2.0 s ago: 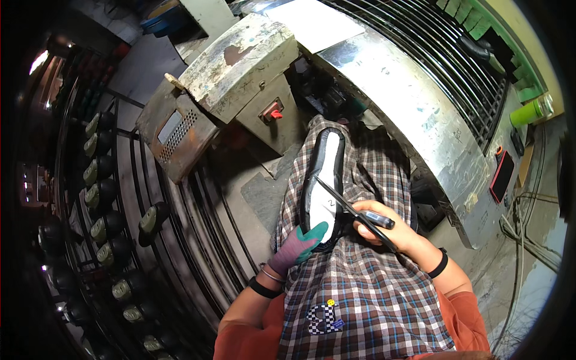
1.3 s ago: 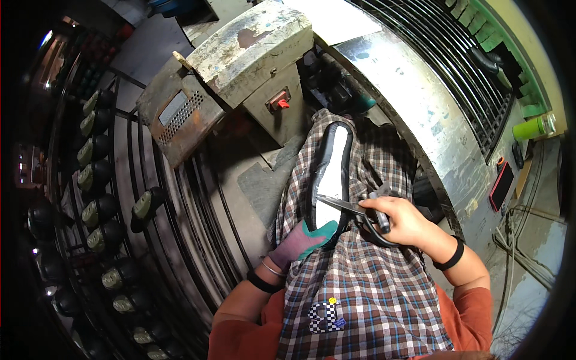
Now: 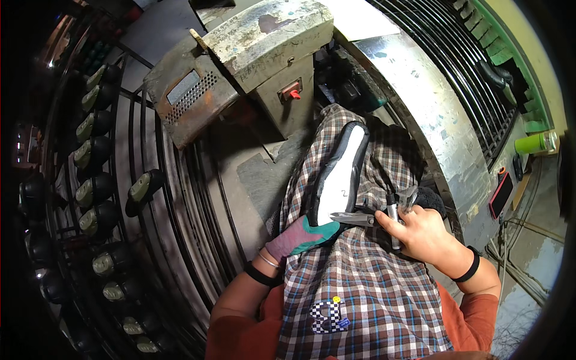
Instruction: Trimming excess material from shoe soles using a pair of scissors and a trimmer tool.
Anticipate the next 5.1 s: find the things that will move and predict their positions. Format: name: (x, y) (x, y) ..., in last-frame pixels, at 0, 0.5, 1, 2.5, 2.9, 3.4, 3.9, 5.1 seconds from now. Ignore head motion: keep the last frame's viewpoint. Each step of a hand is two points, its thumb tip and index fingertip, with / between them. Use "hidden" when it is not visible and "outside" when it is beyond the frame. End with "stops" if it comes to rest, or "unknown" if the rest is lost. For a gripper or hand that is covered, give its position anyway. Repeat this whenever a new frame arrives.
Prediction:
black shoe with white insole on a last: (339, 180) (341, 181) (338, 179) (189, 230) (152, 223) (139, 134) stops
black shoe with white insole on a last: (493, 78) (493, 78) (493, 78) (493, 78) (493, 78) (493, 78) (493, 78) (497, 90)
black-handled scissors: (373, 220) (352, 206) (364, 215) (342, 190) (361, 184) (386, 190) (436, 162) (455, 210)
black and silver marker pen: (393, 223) (370, 212) (383, 215) (358, 197) (373, 191) (397, 197) (445, 175) (462, 220)
left hand: (326, 236)/(332, 213) (330, 235)/(337, 212) (328, 229)/(334, 210) (192, 221)/(190, 205) (150, 210)/(150, 227) (132, 156)/(134, 166) (242, 163)/(243, 156) (471, 91)/(477, 72)
right hand: (402, 237)/(379, 215) (364, 223)/(357, 197) (384, 231)/(368, 208) (339, 206)/(336, 184) (358, 197)/(359, 179) (380, 202)/(386, 183) (433, 181)/(444, 161) (448, 224)/(463, 209)

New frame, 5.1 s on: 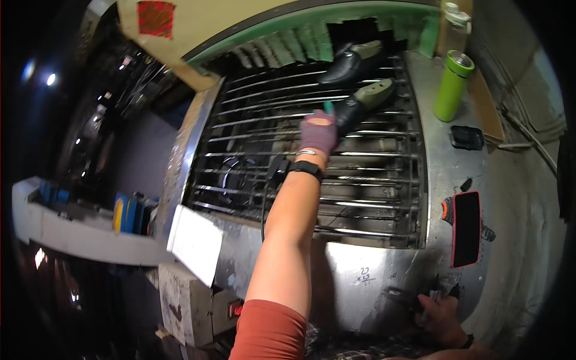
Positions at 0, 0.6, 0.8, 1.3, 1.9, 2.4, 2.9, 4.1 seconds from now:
black shoe with white insole on a last: (356, 105) (279, 309) (272, 350) outside outside stops
black-handled scissors: (416, 302) (418, 281) (399, 303) outside outside outside outside outside
black and silver marker pen: (432, 301) (433, 288) (414, 308) outside outside outside outside outside
left hand: (343, 140)/(326, 109) (272, 335)/(284, 319) outside/(293, 351) outside unknown
right hand: (418, 317)/(420, 301) (426, 294)/(428, 279) (406, 314)/(403, 301) outside outside outside outside outside

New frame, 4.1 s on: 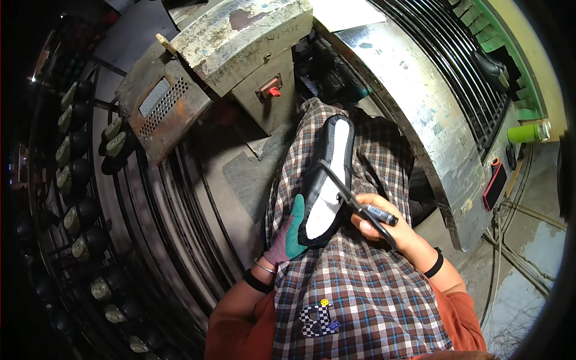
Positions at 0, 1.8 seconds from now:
black and silver marker pen: (379, 214) (390, 204)
left hand: (326, 235)/(313, 191) (315, 216)/(321, 198)
right hand: (362, 229)/(353, 204) (397, 217)/(376, 195)

